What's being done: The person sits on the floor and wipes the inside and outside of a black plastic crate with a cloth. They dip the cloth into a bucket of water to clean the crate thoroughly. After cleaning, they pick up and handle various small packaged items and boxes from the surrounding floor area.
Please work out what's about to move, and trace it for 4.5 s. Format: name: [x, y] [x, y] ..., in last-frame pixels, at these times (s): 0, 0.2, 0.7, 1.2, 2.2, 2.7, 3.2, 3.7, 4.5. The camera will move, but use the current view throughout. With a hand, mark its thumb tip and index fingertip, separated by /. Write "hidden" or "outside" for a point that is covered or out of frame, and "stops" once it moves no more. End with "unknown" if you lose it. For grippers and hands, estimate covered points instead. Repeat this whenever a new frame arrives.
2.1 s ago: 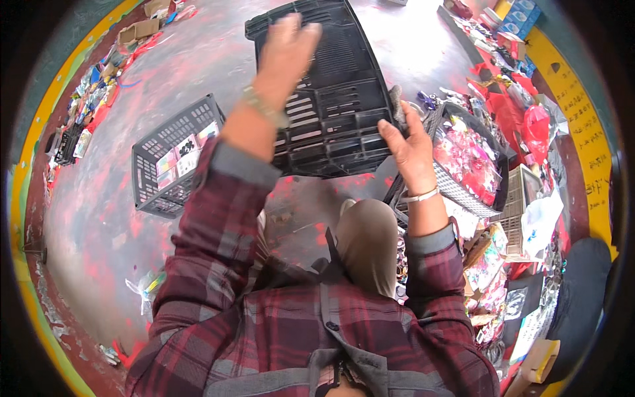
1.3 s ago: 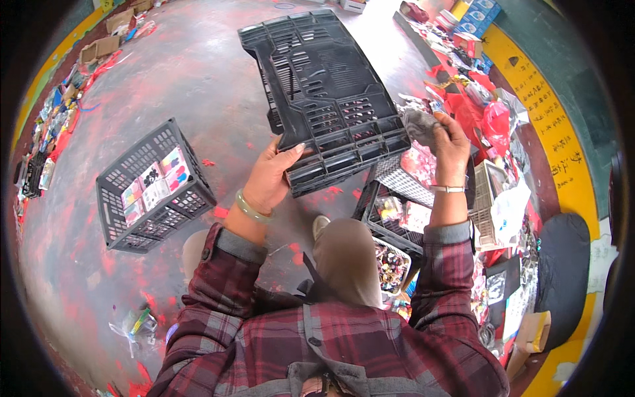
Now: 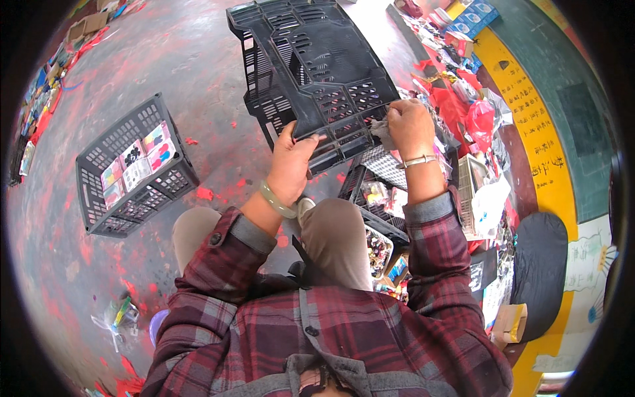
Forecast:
empty black plastic crate: [310, 84] [308, 87] [307, 84] [313, 81] [297, 87] [273, 88] [242, 90] [240, 75] [278, 70]
gray cleaning cloth: [383, 131] [385, 134] [385, 135] [417, 148] [388, 146] [340, 135] [305, 149] [287, 156] [323, 107]
left hand: [315, 136]/[317, 123] [323, 140]/[323, 129] [312, 137]/[313, 126] [308, 132]/[308, 118] [304, 128]/[303, 118] [297, 129]/[297, 114] [276, 117]/[274, 103] [272, 118]/[273, 107] [254, 85]/[264, 81]
right hand: [395, 108]/[394, 108] [390, 113]/[391, 111] [387, 112]/[384, 110] [423, 134]/[414, 124] [401, 131]/[393, 121] [351, 135]/[344, 117] [324, 142]/[314, 122] [296, 157]/[286, 148] [339, 103]/[339, 90]

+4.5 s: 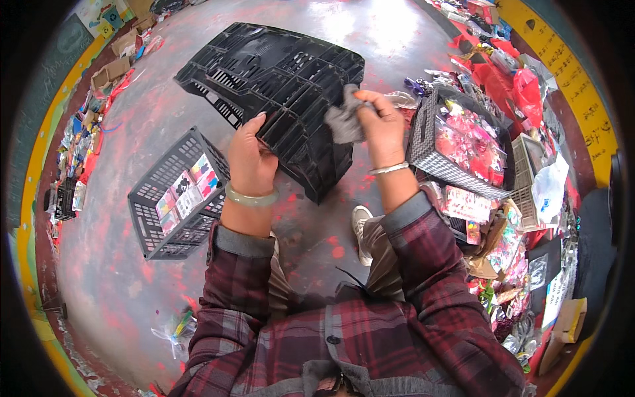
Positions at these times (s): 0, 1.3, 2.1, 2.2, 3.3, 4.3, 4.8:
empty black plastic crate: [283, 94] [298, 89] [293, 87] [295, 87] [299, 90] [273, 97] [272, 94]
gray cleaning cloth: [344, 119] [330, 155] [303, 180] [319, 179] [367, 123] [367, 97] [368, 108]
left hand: [262, 116]/[272, 108] [284, 103]/[293, 97] [280, 101]/[295, 98] [283, 101]/[297, 96] [292, 110]/[304, 104] [299, 112]/[310, 107] [299, 107]/[308, 101]
right hand: [360, 112]/[357, 98] [342, 145]/[334, 130] [314, 165]/[305, 151] [327, 161]/[315, 150] [376, 102]/[369, 87] [361, 77]/[369, 81] [373, 86]/[363, 82]

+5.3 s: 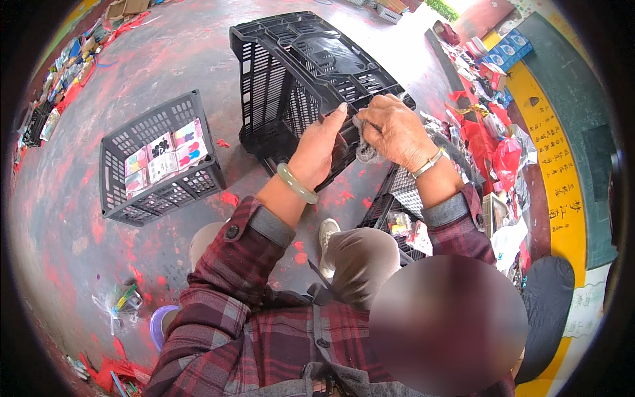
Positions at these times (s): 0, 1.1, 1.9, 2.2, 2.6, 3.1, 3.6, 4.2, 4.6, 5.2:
empty black plastic crate: [310, 91] [292, 92] [278, 103] [283, 98] [299, 90] [289, 91] [280, 95] [270, 101] [274, 102] [279, 101]
gray cleaning cloth: [366, 142] [331, 94] [288, 53] [334, 92] [388, 42] [338, 60] [309, 18] [301, 26] [298, 31] [309, 18]
left hand: [340, 108]/[353, 111] [351, 122]/[357, 120] [355, 123]/[360, 120] [349, 124]/[356, 126] [348, 124]/[355, 118] [352, 129]/[358, 121] [366, 144]/[365, 131] [360, 139]/[365, 130] [348, 135]/[369, 129] [372, 146]/[369, 132]
right hand: [370, 126]/[365, 120] [326, 77]/[320, 74] [280, 39]/[280, 39] [317, 77]/[316, 76] [407, 33]/[406, 28] [344, 60]/[338, 56] [311, 9]/[311, 7] [286, 27]/[297, 20] [285, 23]/[294, 14] [296, 5]/[297, 7]

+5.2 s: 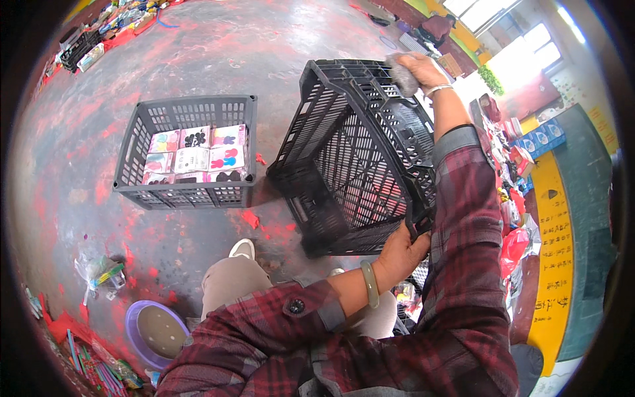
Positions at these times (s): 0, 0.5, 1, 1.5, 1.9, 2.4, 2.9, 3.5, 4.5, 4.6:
gray cleaning cloth: [402, 76] [375, 78] [384, 72] [355, 81] [366, 78] [357, 71] [376, 71] [353, 96] [324, 122] [279, 84]
left hand: [426, 235]/[426, 220] [408, 218]/[424, 215] [422, 226]/[423, 212] [426, 226]/[428, 214] [419, 223]/[428, 218] [419, 225]/[436, 223] [425, 225]/[421, 212] [426, 226]/[420, 213] [394, 247]/[410, 246] [408, 229]/[426, 224]
right hand: [396, 58]/[394, 58] [360, 69]/[374, 62] [370, 51]/[374, 57] [343, 71]/[355, 62] [354, 58]/[365, 60] [340, 66]/[349, 61] [366, 57]/[374, 47] [361, 106]/[350, 91] [309, 130]/[308, 125] [295, 106]/[291, 105]

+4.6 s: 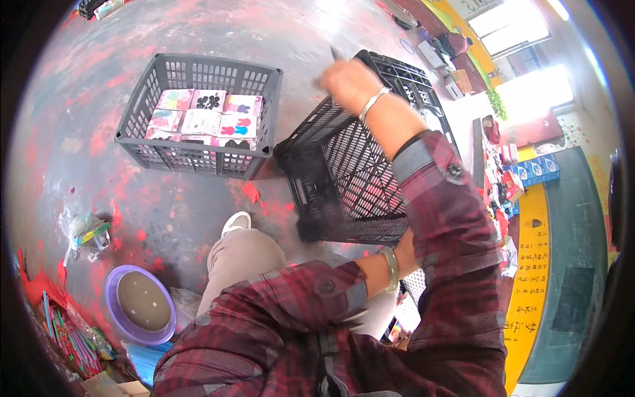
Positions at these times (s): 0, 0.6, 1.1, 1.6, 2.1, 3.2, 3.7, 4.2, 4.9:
empty black plastic crate: [362, 154] [376, 149] [379, 155] stops
gray cleaning cloth: [332, 67] [425, 196] [428, 227] [431, 266] [366, 268] [129, 234] [140, 298] [145, 288] [143, 309]
left hand: [420, 232]/[437, 230] [444, 238]/[445, 221] [365, 214]/[367, 208] [349, 208]/[352, 207] [362, 215]/[366, 216] [116, 233]/[125, 226] [120, 291]/[123, 294] [169, 298]/[153, 287] [135, 305]/[136, 299]
right hand: [343, 92]/[339, 90] [447, 214]/[430, 200] [420, 248]/[418, 230] [432, 280]/[440, 269] [380, 279]/[382, 267] [358, 285]/[346, 277] [336, 271]/[327, 265] [342, 277]/[336, 277] [325, 273]/[317, 270]

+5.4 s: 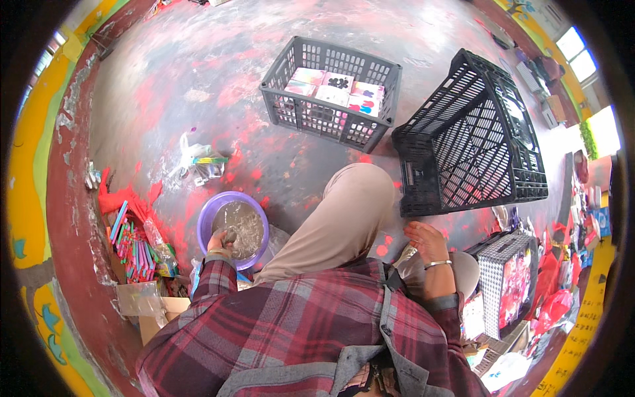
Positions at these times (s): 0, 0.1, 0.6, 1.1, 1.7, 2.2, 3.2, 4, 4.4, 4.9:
gray cleaning cloth: [229, 238] [230, 236] [230, 235] [229, 233] [221, 233] hidden hidden hidden hidden [228, 200]
left hand: [225, 229]/[224, 226] [225, 228]/[225, 226] [214, 223]/[219, 226] [225, 225]/[229, 223] [218, 226]/[218, 226] [211, 222]/[217, 222] [198, 221]/[202, 221] [196, 225]/[201, 225] [195, 228]/[199, 229] [222, 190]/[226, 188]

